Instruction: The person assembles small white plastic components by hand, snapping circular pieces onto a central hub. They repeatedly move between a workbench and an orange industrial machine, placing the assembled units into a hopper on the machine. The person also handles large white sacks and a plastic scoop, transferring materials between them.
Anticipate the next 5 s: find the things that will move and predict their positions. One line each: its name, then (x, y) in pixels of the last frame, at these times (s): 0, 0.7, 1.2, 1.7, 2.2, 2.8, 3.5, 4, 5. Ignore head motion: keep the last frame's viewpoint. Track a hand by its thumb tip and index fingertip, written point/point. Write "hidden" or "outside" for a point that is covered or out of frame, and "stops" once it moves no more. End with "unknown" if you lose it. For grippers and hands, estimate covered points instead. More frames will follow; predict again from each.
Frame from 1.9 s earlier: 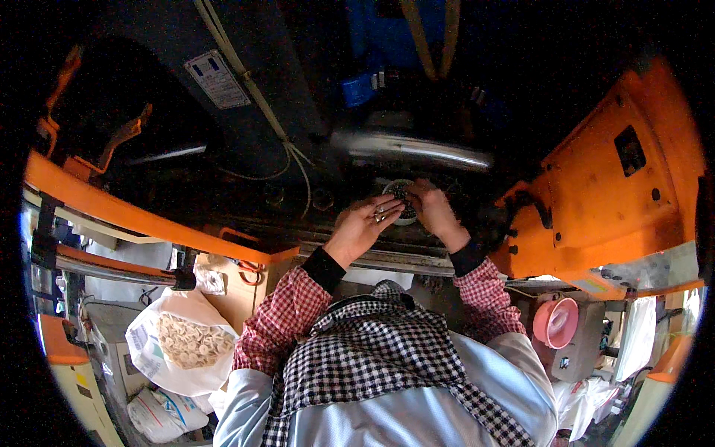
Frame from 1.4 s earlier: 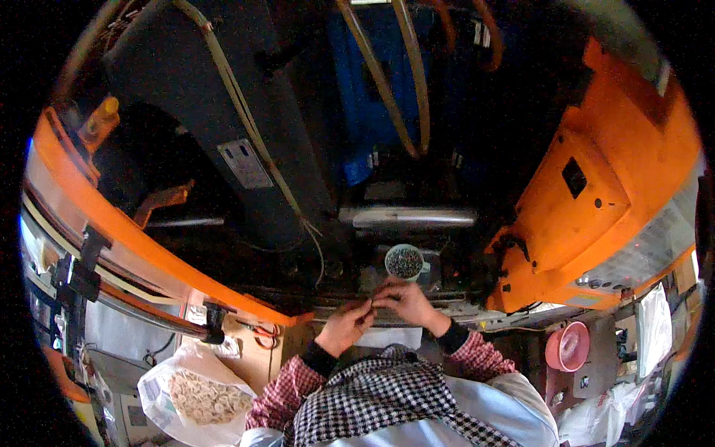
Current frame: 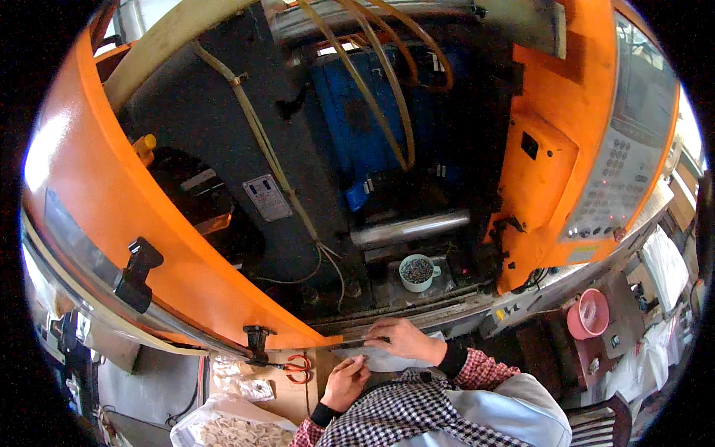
bunch of small metal inserts: (360, 362) (363, 345) (355, 354) (351, 366) (349, 371) (381, 342) (374, 292) hidden hidden
white plastic runner with discs: hidden (369, 112) (369, 112) (317, 121) (326, 122) (412, 269) (408, 276) stops
left hand: (359, 359)/(363, 364) (360, 341)/(364, 343) (349, 350)/(356, 352) (345, 365)/(350, 366) (345, 366)/(349, 368) (381, 337)/(386, 343) (369, 282)/(377, 279) (351, 308)/(356, 311) (336, 284)/(345, 289)
right hand: (371, 345)/(368, 339) (378, 296)/(375, 291) (347, 145)/(346, 145) (334, 116)/(332, 121) (341, 113)/(343, 114) (432, 259)/(431, 254) (381, 250)/(379, 246) (321, 150)/(329, 147) (331, 159)/(331, 155)

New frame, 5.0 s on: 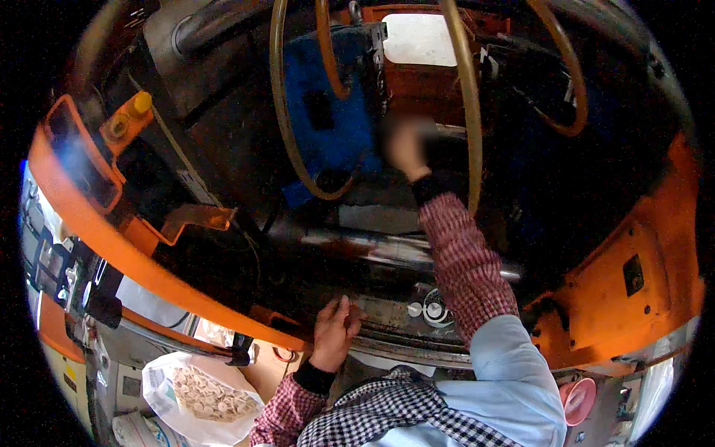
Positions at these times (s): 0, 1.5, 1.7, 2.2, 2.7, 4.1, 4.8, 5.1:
left hand: (347, 299)/(355, 305) (344, 316)/(351, 318) (346, 321)/(349, 323) (334, 290)/(346, 299) (338, 286)/(352, 283) (338, 302)/(350, 306) (332, 285)/(359, 287) (333, 322)/(348, 321)
right hand: (391, 142)/(393, 138) (378, 110)/(386, 101) (378, 110)/(385, 101) (345, 262)/(350, 258) (366, 194)/(365, 189) (373, 121)/(374, 114) (381, 175)/(380, 170) (380, 76)/(386, 75)

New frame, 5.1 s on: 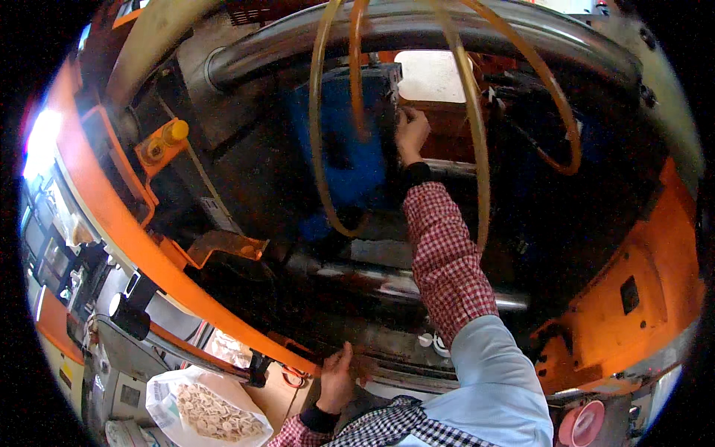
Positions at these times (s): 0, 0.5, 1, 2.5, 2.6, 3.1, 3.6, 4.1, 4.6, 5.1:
orange sliding machine door: (168, 279) (168, 279) (168, 279) (360, 293) (427, 294) (527, 292) (384, 408) stops
white plastic runner with discs: (437, 341) (437, 341) (437, 341) outside outside outside outside hidden hidden hidden
left hand: (349, 349)/(362, 349) (342, 349)/(362, 354) (243, 397)/(214, 390) (460, 417)/(452, 413) (502, 417)/(494, 409) (566, 407)/(562, 391) unknown
right hand: (397, 114)/(402, 113) (395, 107)/(399, 102) (400, 123)/(399, 108) outside outside unknown

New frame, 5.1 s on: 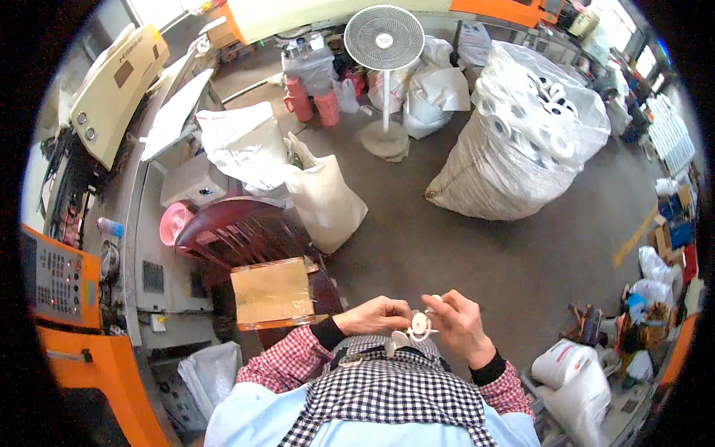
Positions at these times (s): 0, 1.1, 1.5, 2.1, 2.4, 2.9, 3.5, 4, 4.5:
white plastic runner with discs: (416, 330) (360, 101) (347, 75) (280, 66) (259, 68) (221, 74) (200, 88) (198, 104) (200, 102)
left hand: (408, 330)/(409, 329) (355, 123)/(351, 117) (336, 85)/(335, 80) (272, 67)/(272, 64) (258, 72)/(257, 70) (221, 75)/(223, 76) (198, 91)/(201, 90) (197, 104)/(200, 103) (199, 102)/(201, 101)
right hand: (424, 320)/(426, 300) (379, 94)/(372, 90) (360, 72)/(352, 65) (295, 61)/(296, 68) (270, 63)/(277, 67) (219, 82)/(223, 87) (194, 95)/(196, 98) (188, 110)/(190, 113) (190, 114)/(197, 118)

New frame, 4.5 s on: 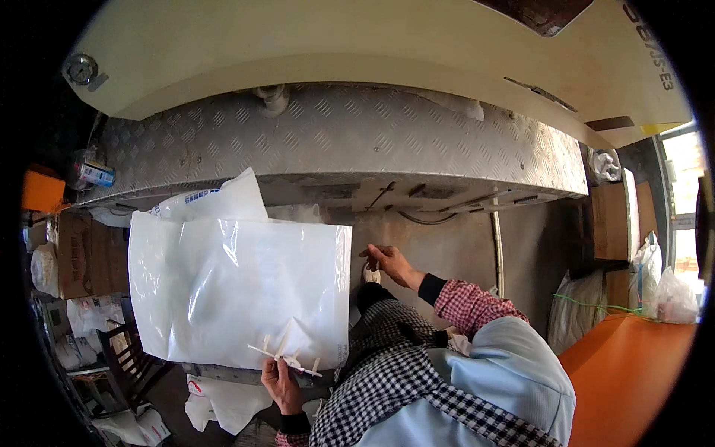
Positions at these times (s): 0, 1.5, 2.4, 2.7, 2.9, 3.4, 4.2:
white plastic runner with discs: (284, 359) (573, 217) (622, 235) (631, 248) (635, 252) (640, 239) (636, 227)
left hand: (279, 358)/(285, 362) (565, 228)/(565, 227) (612, 238)/(611, 242) (624, 247)/(623, 250) (629, 252)/(627, 252) (635, 237)/(634, 238) (635, 226)/(634, 226)
right hand: (369, 246)/(364, 256) (567, 244)/(559, 245) (615, 247)/(620, 238) (625, 257)/(629, 252) (628, 258)/(631, 257) (637, 246)/(636, 245) (632, 236)/(630, 234)

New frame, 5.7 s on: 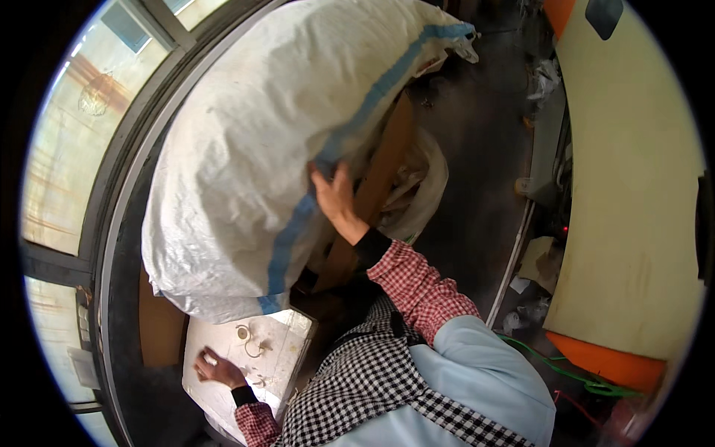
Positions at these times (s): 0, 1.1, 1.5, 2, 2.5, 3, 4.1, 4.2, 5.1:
white plastic runner with discs: (250, 341) (250, 341) (250, 341) (250, 341) (250, 341) (250, 341) (250, 341) (242, 332) (210, 382)
white plastic disc with stem: (209, 359) (233, 365) (233, 365) (233, 365) (233, 365) (233, 365) (233, 365) (233, 365) hidden
large white sack with blue stripe: (279, 145) (225, 161) (224, 165) (248, 159) stops
translucent white plastic scoop: hidden hidden hidden (297, 250) (302, 257) (296, 287) (216, 399) (208, 399) (194, 405)
left hand: (211, 347)/(208, 351) (210, 137)/(197, 93) (210, 139)/(201, 91) (311, 301)/(308, 294) (260, 280)/(257, 279) (269, 287)/(265, 283) (237, 388)/(229, 387) (233, 382)/(220, 381) (209, 392)/(219, 396)
right hand: (312, 165)/(326, 160) (319, 213)/(320, 202) (274, 249)/(273, 231) (267, 215)/(259, 221) (284, 242)/(277, 231) (302, 228)/(289, 220) (253, 326)/(245, 325) (233, 320)/(225, 319) (217, 389)/(208, 387)

